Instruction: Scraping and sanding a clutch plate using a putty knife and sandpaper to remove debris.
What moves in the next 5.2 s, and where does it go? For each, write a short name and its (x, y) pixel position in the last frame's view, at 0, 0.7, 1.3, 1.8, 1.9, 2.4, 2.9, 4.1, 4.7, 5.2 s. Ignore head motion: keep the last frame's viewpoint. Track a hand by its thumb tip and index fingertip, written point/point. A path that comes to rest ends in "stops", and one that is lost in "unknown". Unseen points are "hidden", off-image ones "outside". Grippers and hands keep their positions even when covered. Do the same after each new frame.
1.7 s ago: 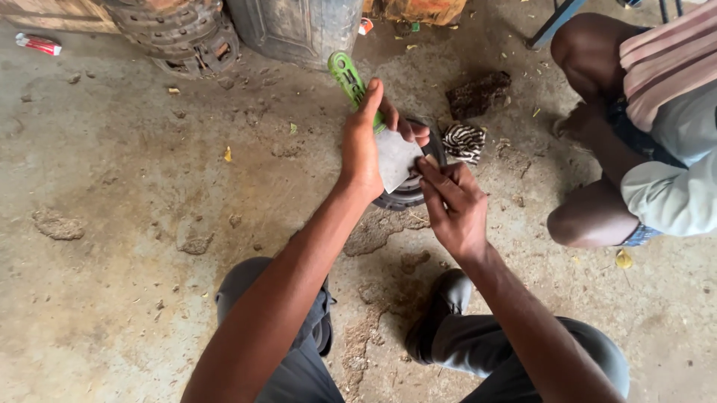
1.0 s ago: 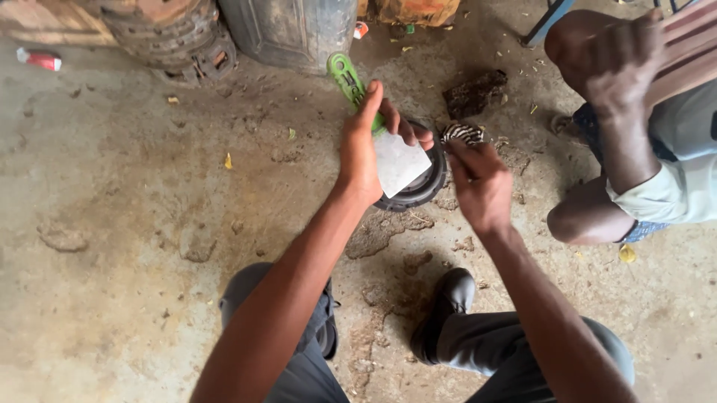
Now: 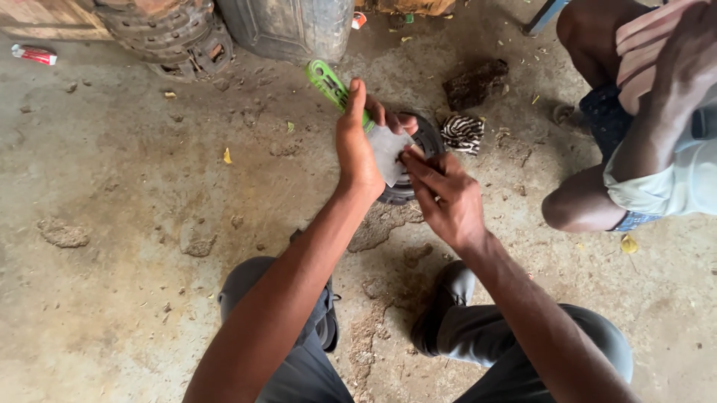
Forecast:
green-handled putty knife: (372, 128) (372, 126) (367, 127) (367, 128) (370, 126) (373, 132) (365, 129) (376, 147) (382, 153) (370, 146)
folded red sandpaper: (413, 152) (409, 157) (402, 152) (396, 165) (398, 166) (407, 149) (398, 172) hidden hidden (410, 156)
left hand: (351, 84)/(374, 120) (348, 88)/(372, 115) (345, 90)/(369, 102) (349, 92)/(368, 116) (351, 89)/(373, 112) (355, 92)/(379, 107) (348, 89)/(368, 118) (363, 108)/(378, 131) (362, 115)/(378, 143) (347, 109)/(365, 138)
right hand: (417, 178)/(404, 160) (411, 182)/(400, 163) (405, 190)/(394, 153) (406, 192)/(392, 159) (408, 193)/(391, 163) (412, 183)/(398, 151) (409, 193)/(394, 167) (402, 211)/(400, 172) (410, 191)/(411, 157) (406, 193)/(406, 151)

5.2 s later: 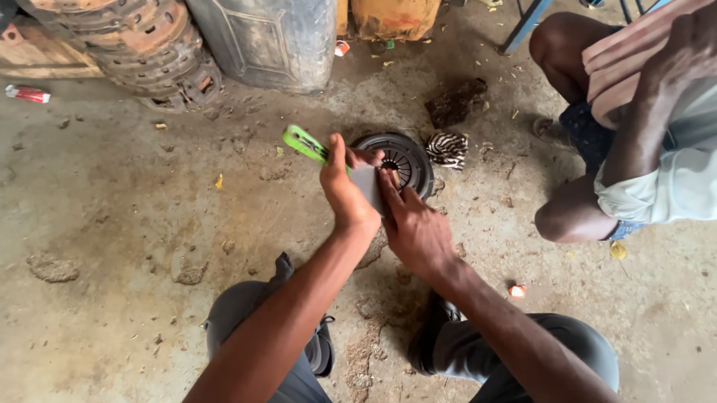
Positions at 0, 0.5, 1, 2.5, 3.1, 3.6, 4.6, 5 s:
green-handled putty knife: (352, 170) (357, 171) (362, 165) (353, 167) (364, 158) (337, 155) (363, 151) (368, 150)
folded red sandpaper: (392, 177) hidden hidden hidden hidden (436, 167) (423, 182) (419, 181)
left hand: (328, 137)/(347, 163) (339, 140)/(356, 166) (342, 129)/(360, 159) (331, 129)/(347, 155) (345, 123)/(363, 152) (313, 119)/(333, 147) (339, 114)/(364, 140) (351, 113)/(378, 138)
right hand: (391, 212)/(388, 172) (396, 232)/(386, 187) (399, 219)/(392, 195) (396, 222)/(385, 173) (412, 189)/(413, 174) (439, 177)/(435, 168) (427, 182)/(437, 178) (426, 180)/(426, 175)

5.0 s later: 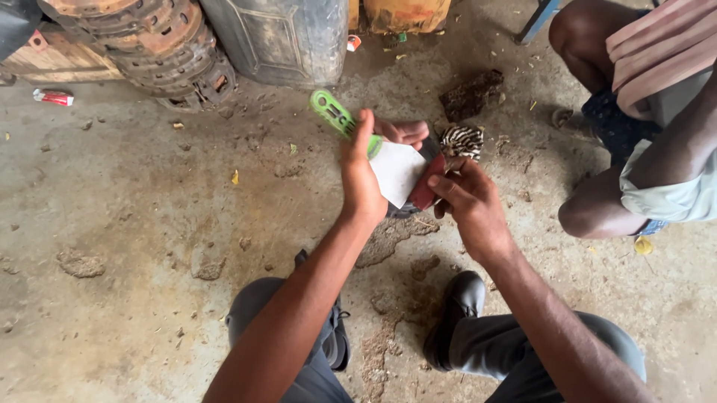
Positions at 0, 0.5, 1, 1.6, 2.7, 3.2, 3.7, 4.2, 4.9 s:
folded red sandpaper: (429, 180) (429, 181) (408, 195) (413, 182) (408, 182) (411, 201) (421, 187) (423, 179) (441, 169)
left hand: (361, 112)/(387, 137) (402, 129)/(413, 135) (368, 114)/(382, 142) (355, 121)/(369, 150) (365, 120)/(374, 149) (362, 113)/(373, 141) (375, 117)/(383, 146) (375, 118)/(382, 150) (383, 117)/(387, 149)
right hand: (436, 179)/(437, 173) (437, 180)/(440, 171) (419, 209)/(402, 201) (408, 210)/(399, 201) (408, 196)/(398, 196) (409, 213)/(402, 206) (415, 207)/(407, 200) (415, 197)/(407, 195) (438, 176)/(430, 176)

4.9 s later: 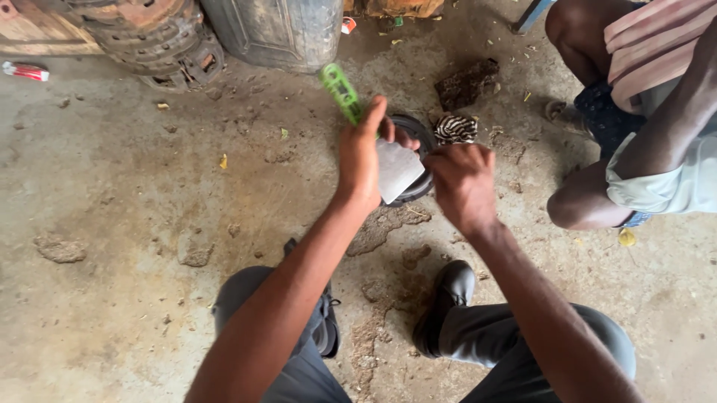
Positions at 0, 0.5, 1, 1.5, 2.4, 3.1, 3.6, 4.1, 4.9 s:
green-handled putty knife: (381, 143) (374, 142) (370, 143) (370, 142) (369, 145) (253, 105) (88, 112) outside outside
folded red sandpaper: (438, 153) (427, 158) (414, 153) (405, 171) (416, 159) (378, 152) (289, 127) (175, 95) (127, 13)
left hand: (380, 97)/(384, 131) (367, 97)/(376, 132) (361, 100)/(372, 133) (356, 97)/(367, 130) (353, 100)/(364, 134) (195, 66)/(269, 75) outside/(106, 78) outside outside
right hand: (435, 160)/(427, 160) (419, 180)/(410, 179) (405, 182)/(391, 183) (400, 182)/(391, 185) (408, 170)/(403, 171) (396, 134)/(395, 122) (307, 106)/(305, 94) (188, 63)/(184, 38) outside

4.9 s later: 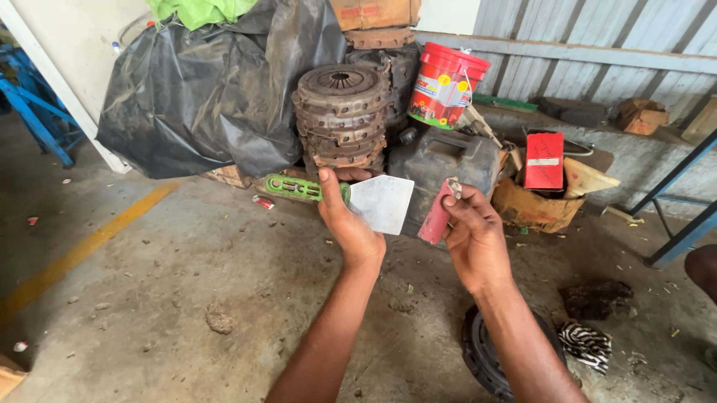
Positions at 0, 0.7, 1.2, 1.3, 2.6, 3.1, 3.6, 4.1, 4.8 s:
green-handled putty knife: (348, 195) (365, 215) (370, 223) (372, 224) (406, 255) (399, 251) (407, 253) (400, 252) (396, 251)
folded red sandpaper: (438, 213) (425, 227) (431, 228) (431, 226) (457, 268) (473, 255) (465, 271) (461, 260) (449, 242)
left hand: (317, 175)/(356, 180) (356, 194)/(375, 197) (391, 207)/(391, 211) (396, 213)/(393, 212) (426, 243)/(430, 235) (425, 249)/(423, 235) (430, 256)/(437, 242) (424, 249)/(426, 242) (422, 245)/(424, 227)
right hand: (451, 200)/(449, 190) (429, 205)/(433, 199) (430, 209)/(435, 207) (431, 206)/(435, 204) (455, 253)/(458, 251) (478, 241)/(482, 235) (458, 252)/(456, 245) (452, 262)/(451, 244) (453, 259)/(456, 254)

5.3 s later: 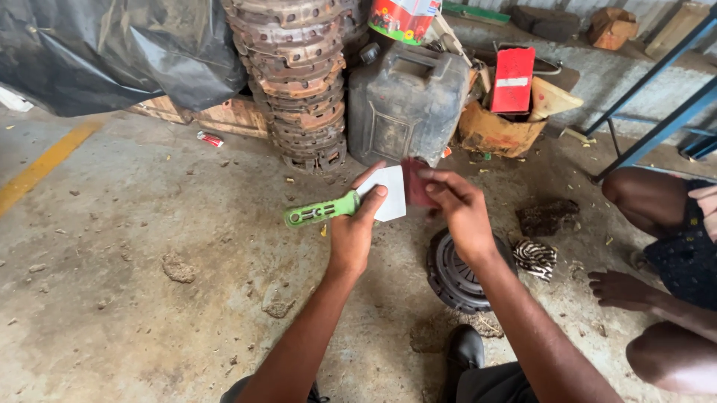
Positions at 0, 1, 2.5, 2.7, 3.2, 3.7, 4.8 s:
green-handled putty knife: (355, 200) (354, 199) (370, 205) (370, 204) (371, 207) (362, 199) (379, 208)
folded red sandpaper: (418, 184) (422, 197) (432, 189) (431, 191) (431, 192) (440, 189) (437, 188)
left hand: (384, 190)/(380, 165) (381, 187)/(378, 168) (406, 210)/(403, 196) (404, 206)/(402, 194) (406, 212)/(404, 198) (399, 203)/(397, 191) (415, 215)/(415, 207)
right hand: (432, 190)/(426, 171) (414, 189)/(412, 176) (422, 189)/(425, 185) (422, 189)/(426, 186) (424, 192)/(429, 189) (432, 189)/(435, 182) (425, 181)/(423, 184)

